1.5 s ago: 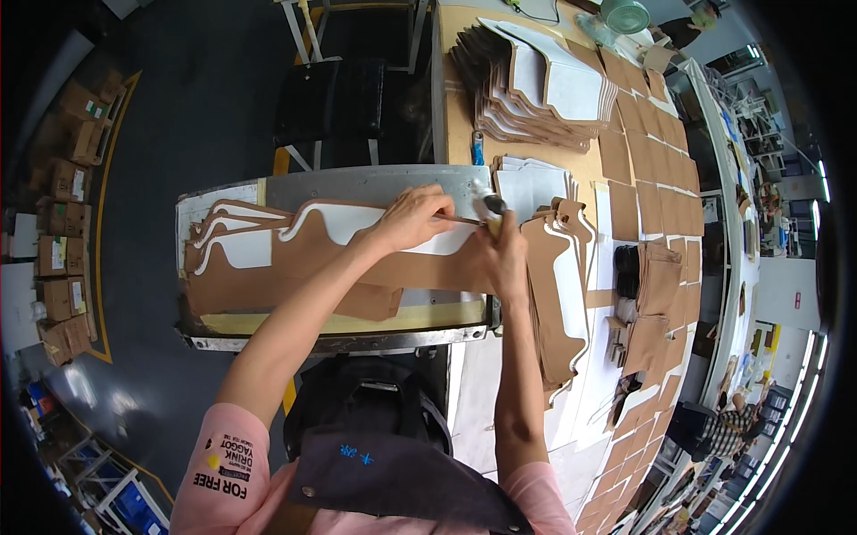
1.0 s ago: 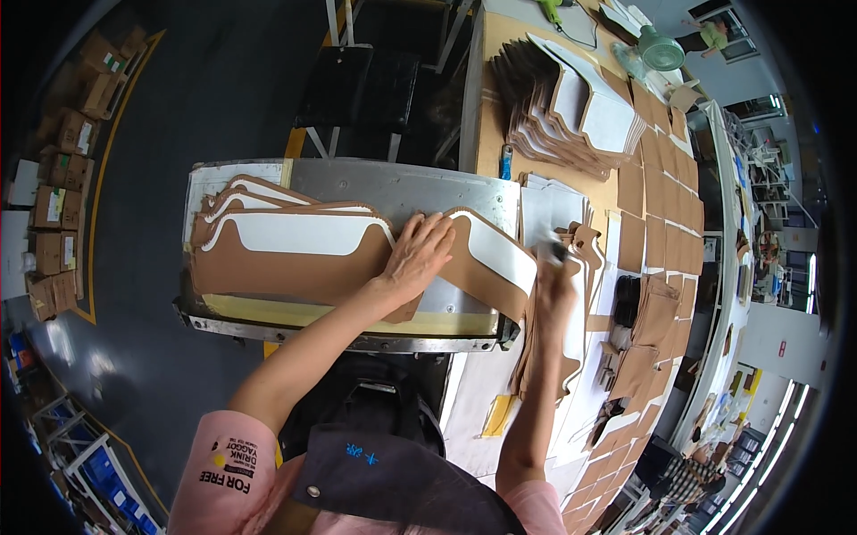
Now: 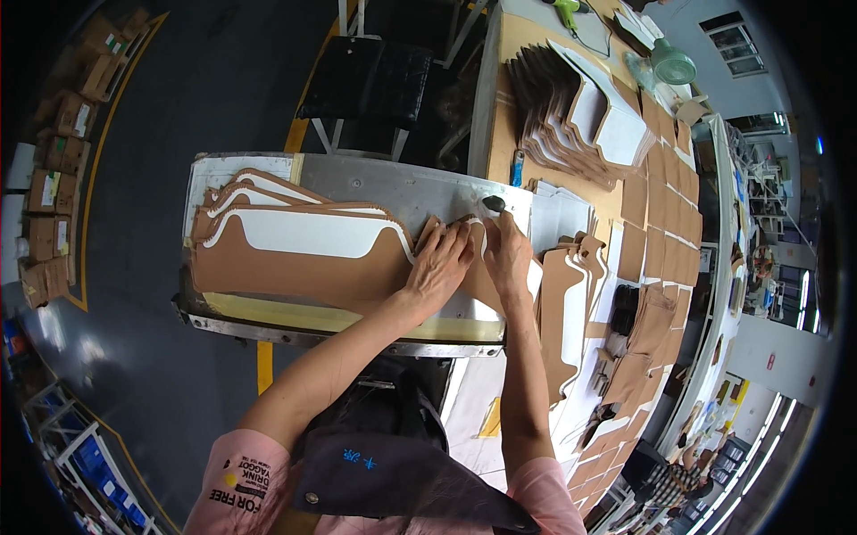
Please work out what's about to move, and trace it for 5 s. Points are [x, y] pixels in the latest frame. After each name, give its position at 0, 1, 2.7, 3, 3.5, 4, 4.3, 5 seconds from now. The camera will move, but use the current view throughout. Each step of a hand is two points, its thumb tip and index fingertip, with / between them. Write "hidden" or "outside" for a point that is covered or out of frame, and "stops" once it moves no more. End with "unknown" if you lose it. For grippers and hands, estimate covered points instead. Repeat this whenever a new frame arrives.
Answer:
hammer with wrapped head and wooden handle: [495, 213] [558, 297] [502, 327] [511, 261] [498, 262] [509, 249] [498, 242] [495, 227]
brown leather panel with white lining: [485, 272] [491, 285] [569, 320] stops
brown leather panel with white lining: [305, 255] [305, 255] [375, 247] [382, 242] [375, 242] [377, 243] [374, 242] [368, 244]
left hand: [461, 262]/[467, 237] [460, 262]/[469, 236] [470, 233]/[470, 225] [458, 276]/[470, 253] stops
right hand: [485, 224]/[495, 226] [548, 306]/[552, 298] [484, 325]/[487, 334] [505, 271]/[511, 270] [492, 267]/[499, 272] [495, 260]/[501, 266] [493, 248]/[500, 255] [481, 240]/[492, 243]

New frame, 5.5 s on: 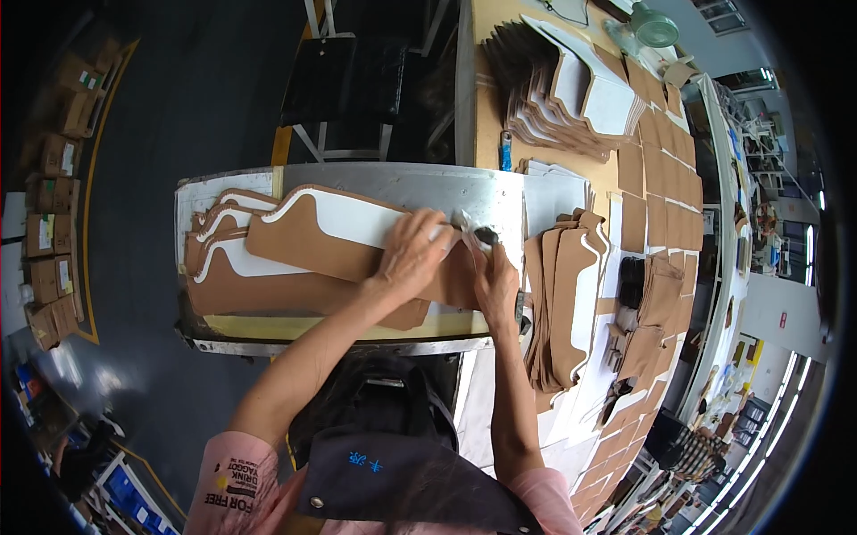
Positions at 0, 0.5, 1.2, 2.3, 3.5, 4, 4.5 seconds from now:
hammer with wrapped head and wooden handle: [486, 245] [507, 250] [486, 214] [462, 210] [549, 253] [612, 317] [588, 355]
brown leather panel with white lining: [359, 246] [392, 260] [474, 263] [470, 264] [476, 264] [530, 288] [561, 289]
brown leather panel with white lining: [281, 290] [281, 290] [281, 290] [281, 290] [281, 290] [281, 290] [318, 276]
left hand: [443, 257]/[448, 228] [450, 241]/[443, 228] [444, 260]/[446, 232] [439, 271]/[444, 236] [441, 277]/[440, 248] [410, 268]/[414, 237] [326, 250]/[327, 211]
right hand: [480, 255]/[488, 254] [489, 258]/[499, 250] [478, 227]/[488, 229] [458, 226]/[468, 220] [541, 265]/[540, 254] [602, 326]/[615, 316] [580, 357]/[585, 359]

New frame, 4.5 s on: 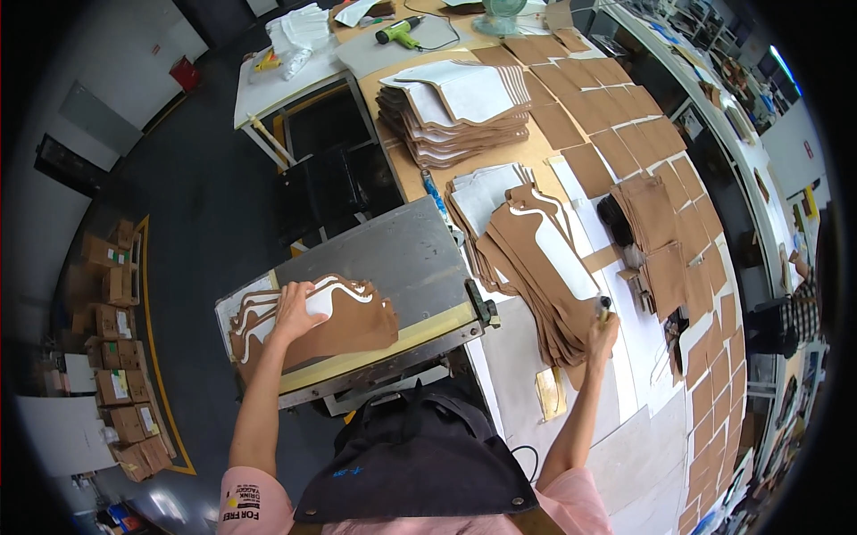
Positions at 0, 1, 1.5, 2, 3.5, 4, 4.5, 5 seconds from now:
hammer with wrapped head and wooden handle: [604, 310] [461, 234] [453, 226] [444, 224] [466, 244] [454, 228] [518, 223] [462, 240]
brown leather panel with white lining: [311, 325] [365, 293] [367, 293] [367, 294] [372, 290] [374, 291] [422, 275] [426, 280]
left hand: [323, 313]/[312, 286] [435, 280]/[430, 251] [441, 281]/[431, 249] [441, 281]/[433, 249] [389, 275]/[374, 250] [386, 274]/[372, 256] [398, 253]/[393, 241] [409, 292]/[401, 271]
right hand: [596, 316]/[604, 316] [454, 245]/[463, 245] [443, 239]/[452, 238] [438, 241]/[448, 239] [465, 251]/[473, 248] [450, 237]/[459, 232] [502, 235]/[508, 227] [459, 247]/[463, 240]

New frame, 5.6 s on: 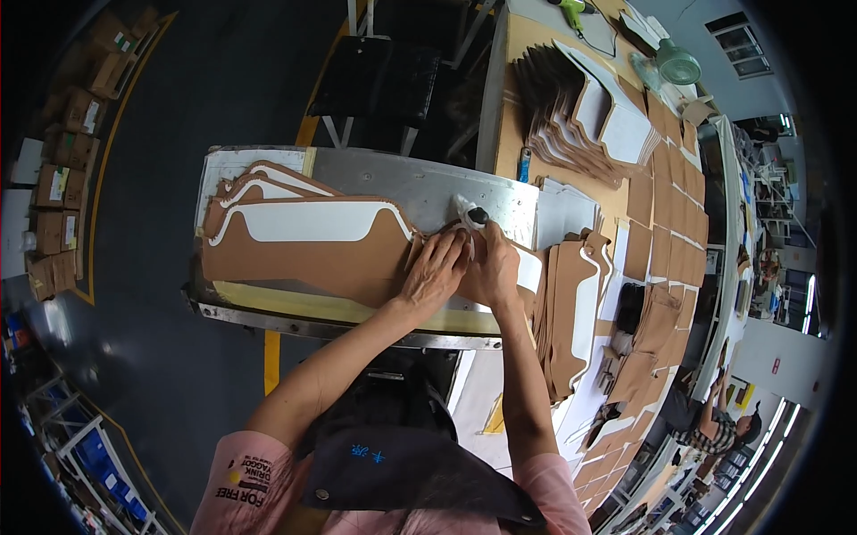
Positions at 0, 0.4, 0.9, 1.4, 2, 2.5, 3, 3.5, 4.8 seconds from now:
hammer with wrapped head and wooden handle: [479, 225] [478, 220] [468, 225] [458, 239] [516, 262] [562, 294] [502, 234] [457, 188] [481, 231]
brown leather panel with white lining: [482, 274] [479, 276] [476, 279] [479, 281] [483, 282] [461, 267] [386, 263] [405, 268] [415, 265]
left hand: [456, 270]/[466, 244] [454, 275]/[460, 248] [452, 281]/[458, 252] [450, 288]/[452, 266] [478, 268]/[489, 239] [474, 257]/[471, 240] [351, 262]/[344, 254] [384, 243]/[370, 249] [397, 241]/[388, 241]
right hand: [481, 232]/[489, 233] [474, 234]/[483, 229] [464, 242]/[473, 233] [457, 255]/[463, 241] [507, 267]/[513, 273] [554, 296]/[550, 296] [495, 243]/[502, 242] [453, 200]/[462, 197] [474, 244]/[480, 245]

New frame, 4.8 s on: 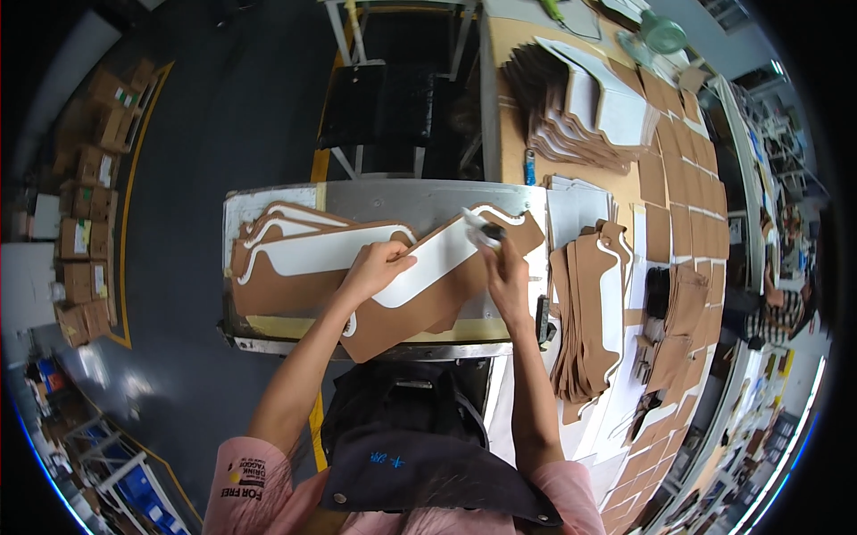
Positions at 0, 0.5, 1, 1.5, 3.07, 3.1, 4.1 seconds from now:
hammer with wrapped head and wooden handle: [491, 239] [588, 397] [571, 428] [615, 325] [535, 338] [539, 334] [523, 242]
brown leather panel with white lining: [435, 281] [578, 328] [591, 312] [588, 303] stops
brown leather panel with white lining: [315, 272] [315, 272] [315, 272] [315, 272] [381, 271] [397, 271] [404, 264]
left hand: [413, 260]/[405, 261] [586, 327]/[589, 318] [610, 318]/[616, 308] [441, 327]/[448, 321] [432, 240]/[434, 232] [448, 238]/[451, 229] [488, 279]/[493, 242]
right hand: [486, 253]/[493, 253] [584, 395]/[587, 391] [571, 424]/[566, 426] [610, 326]/[615, 326] [522, 340]/[525, 343] [527, 336]/[530, 338] [519, 251]/[527, 255]

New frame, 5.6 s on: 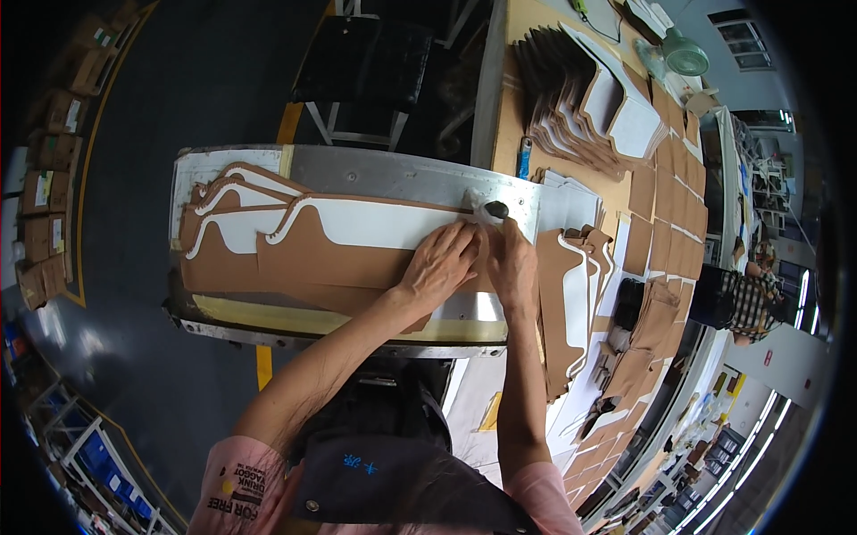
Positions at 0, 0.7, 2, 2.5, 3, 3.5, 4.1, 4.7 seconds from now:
hammer with wrapped head and wooden handle: [497, 219] [540, 264] [498, 206] [502, 214] [480, 210] [506, 234] [603, 313] [597, 360]
brown leather panel with white lining: [371, 247] [389, 248] [483, 262] [481, 263] [479, 260] [482, 261] [527, 267] [564, 299]
brown leather panel with white lining: [248, 270] [248, 270] [248, 270] [248, 270] [248, 270] [248, 270] [331, 275] [390, 297]
left hand: [473, 271]/[479, 235] [444, 230]/[449, 205] [436, 259]/[446, 229] [432, 268]/[448, 228] [433, 260]/[443, 231] [408, 271]/[414, 253] [304, 228]/[308, 194] [339, 203]/[335, 194]
right hand: [491, 229]/[501, 235] [529, 258]/[530, 261] [487, 222]/[495, 220] [487, 226]/[495, 230] [470, 226]/[479, 223] [497, 248]/[504, 245] [588, 312]/[593, 309] [591, 356]/[595, 361]

